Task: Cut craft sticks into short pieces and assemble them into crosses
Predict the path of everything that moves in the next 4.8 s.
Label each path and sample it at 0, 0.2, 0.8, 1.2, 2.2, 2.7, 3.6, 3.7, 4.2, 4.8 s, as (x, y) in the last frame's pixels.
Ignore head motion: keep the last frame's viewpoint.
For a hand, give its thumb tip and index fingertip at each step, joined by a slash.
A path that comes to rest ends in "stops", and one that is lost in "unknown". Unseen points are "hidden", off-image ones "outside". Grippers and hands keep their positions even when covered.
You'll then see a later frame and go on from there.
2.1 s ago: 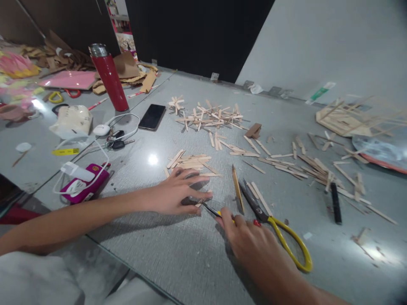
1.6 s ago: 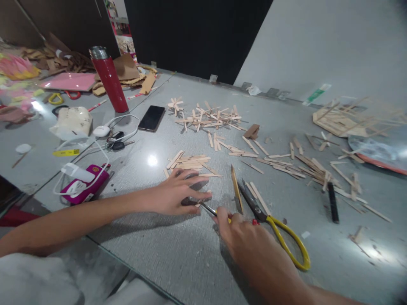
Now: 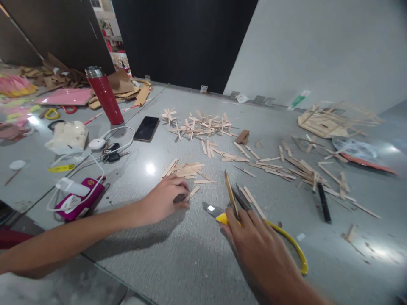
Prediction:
yellow utility knife: (224, 219) (221, 218) (233, 223) (247, 229) (247, 229) (247, 229) (247, 229) (247, 229) (219, 218) (208, 220)
wooden craft stick: (192, 193) (195, 201) (205, 195) (202, 200) (200, 199) (201, 194) (194, 187) (194, 188) (193, 196) (193, 201)
wooden pencil: (231, 194) (231, 194) (231, 194) (231, 194) (231, 194) (231, 194) (220, 179) (219, 176) (227, 183) (227, 183)
left hand: (190, 204)/(188, 202) (184, 197)/(184, 201) (200, 198)/(191, 215) (195, 207)/(187, 228) (198, 206)/(191, 227) (198, 202)/(191, 221) (188, 191)/(187, 206) (187, 191)/(186, 206) (184, 197)/(181, 212) (185, 201)/(175, 213)
right hand: (229, 220)/(227, 213) (216, 210)/(212, 207) (197, 198)/(197, 204) (194, 204)/(194, 212) (191, 204)/(197, 211) (193, 200)/(198, 209) (227, 186)/(219, 185) (224, 183)/(217, 183) (226, 225)/(216, 219) (224, 242)/(195, 210)

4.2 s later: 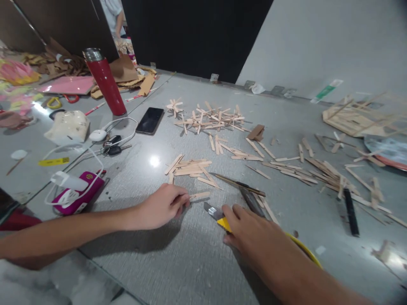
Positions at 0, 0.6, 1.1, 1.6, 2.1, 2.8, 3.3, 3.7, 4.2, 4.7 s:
yellow utility knife: (226, 225) (215, 228) (226, 233) (225, 234) (224, 234) (221, 223) (217, 223) (223, 224) (223, 224) (230, 227)
left hand: (188, 197)/(183, 213) (189, 201)/(177, 214) (191, 202)/(178, 215) (191, 202)/(178, 215) (189, 202)/(177, 215) (193, 195)/(183, 207) (196, 196)/(181, 210) (192, 196)/(179, 212) stops
right hand: (232, 229)/(221, 222) (230, 247)/(200, 212) (237, 249)/(200, 209) (234, 247)/(200, 208) (231, 241)/(197, 208) (220, 228)/(207, 199) (227, 232)/(199, 202) (228, 235)/(200, 201) (233, 241)/(194, 207) (230, 237)/(203, 203)

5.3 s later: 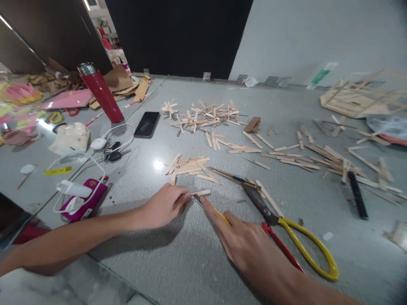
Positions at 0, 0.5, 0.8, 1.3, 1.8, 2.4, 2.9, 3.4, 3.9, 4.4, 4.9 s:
yellow utility knife: (223, 218) (219, 215) (220, 216) (225, 216) (222, 217) (221, 218) (210, 210) (219, 215) (216, 219) stops
wooden craft stick: (200, 193) (199, 193) (201, 195) (199, 191) (200, 194) (199, 184) (206, 193) (197, 205) (193, 208) (195, 213) (200, 211)
left hand: (191, 195)/(180, 211) (189, 195)/(181, 210) (189, 194)/(182, 209) (191, 193)/(182, 210) (193, 194)/(182, 211) (192, 189)/(189, 202) (202, 198)/(199, 201) (201, 195)/(202, 210) (208, 208)/(201, 214) (207, 213)/(198, 216) (201, 204)/(197, 205)
right hand: (232, 231)/(204, 199) (235, 233)/(198, 201) (235, 237)/(200, 203) (234, 232)/(203, 199) (238, 233)/(203, 201) (242, 233)/(206, 202) (218, 215)/(208, 192) (220, 215)/(208, 189) (218, 218)/(208, 188) (217, 218)/(209, 189) (220, 219)/(215, 187)

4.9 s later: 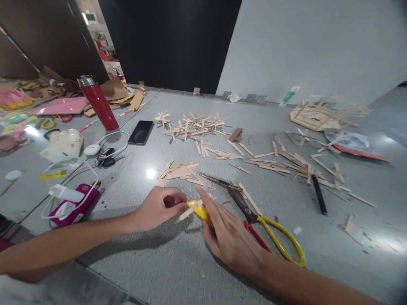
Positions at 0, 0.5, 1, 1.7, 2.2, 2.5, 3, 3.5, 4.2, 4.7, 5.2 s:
wooden craft stick: (189, 211) (189, 212) (200, 215) (198, 215) (197, 218) (193, 216) (196, 208) (198, 212) (199, 210) (197, 211) (194, 221)
left hand: (190, 205)/(187, 207) (194, 205)/(198, 212) (194, 210)/(191, 214) (185, 210)/(188, 215) (182, 217)/(189, 218) (181, 218)/(185, 221) (179, 199)/(183, 201) (186, 207)/(190, 209) (196, 214)/(192, 215) (196, 218)/(188, 218) (198, 224)/(195, 228)
right hand: (207, 218)/(202, 188) (205, 221)/(201, 189) (209, 220)/(197, 200) (207, 220)/(195, 216) (205, 223)/(194, 221) (205, 228)/(194, 222) (208, 216)/(202, 215) (209, 218)/(201, 219) (211, 212)/(204, 208) (208, 212)/(200, 208) (206, 226)/(192, 212)

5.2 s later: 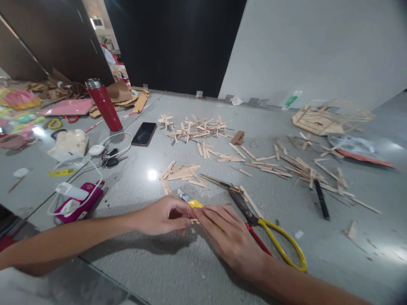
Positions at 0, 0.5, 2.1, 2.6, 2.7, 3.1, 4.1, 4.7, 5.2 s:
wooden craft stick: (195, 221) (196, 222) (182, 185) (181, 184) (182, 183) (181, 183) (236, 190) (261, 245) (260, 259)
scissors with red and yellow handles: (257, 223) (257, 223) (263, 197) (275, 180) (276, 179) (283, 155) (320, 216) outside outside
wooden pencil: (221, 184) (221, 184) (221, 184) (238, 168) (239, 168) (245, 142) hidden (242, 200) (242, 200)
left hand: (199, 224)/(196, 229) (201, 226)/(192, 230) (188, 192)/(178, 193) (188, 193)/(178, 193) (187, 192)/(178, 192) (186, 191)/(181, 186) (245, 210)/(236, 164) (280, 293)/(256, 210) (270, 259)/(228, 185)
right hand: (207, 227)/(193, 213) (207, 227)/(192, 215) (266, 202)/(262, 207) (274, 184)/(276, 184) (272, 183)/(275, 179) (283, 162)/(304, 160) (338, 205)/(282, 219) outside/(229, 262) outside/(236, 285)

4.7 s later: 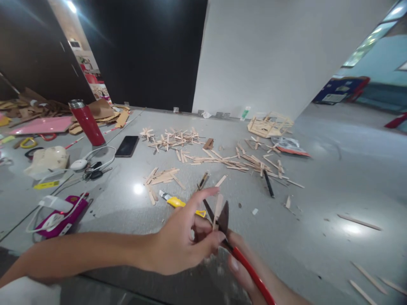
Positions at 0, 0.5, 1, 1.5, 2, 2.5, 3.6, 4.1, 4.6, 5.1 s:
wooden craft stick: (218, 213) (217, 222) (215, 228) (214, 228) (213, 227) (214, 229) (213, 228) (220, 220) (219, 217) (217, 217)
scissors with red and yellow handles: (231, 249) (231, 246) (229, 252) (229, 251) (228, 250) (230, 252) (227, 247) (231, 237) stops
left hand: (226, 238)/(216, 193) (216, 214)/(195, 177) (223, 224)/(216, 222) (220, 225)/(215, 223) (222, 224)/(218, 226) (223, 229)/(215, 225) (221, 234)/(211, 222) (220, 222)/(208, 215) (228, 238)/(213, 256) (219, 224)/(211, 252)
right hand: (225, 256)/(200, 233) (232, 256)/(205, 248) (230, 263)/(201, 256) (225, 257)/(207, 264) (229, 260)/(202, 256) (224, 257)/(209, 266) (216, 244)/(208, 269) (222, 233)/(215, 253) (225, 241)/(206, 247) (227, 236)/(212, 259)

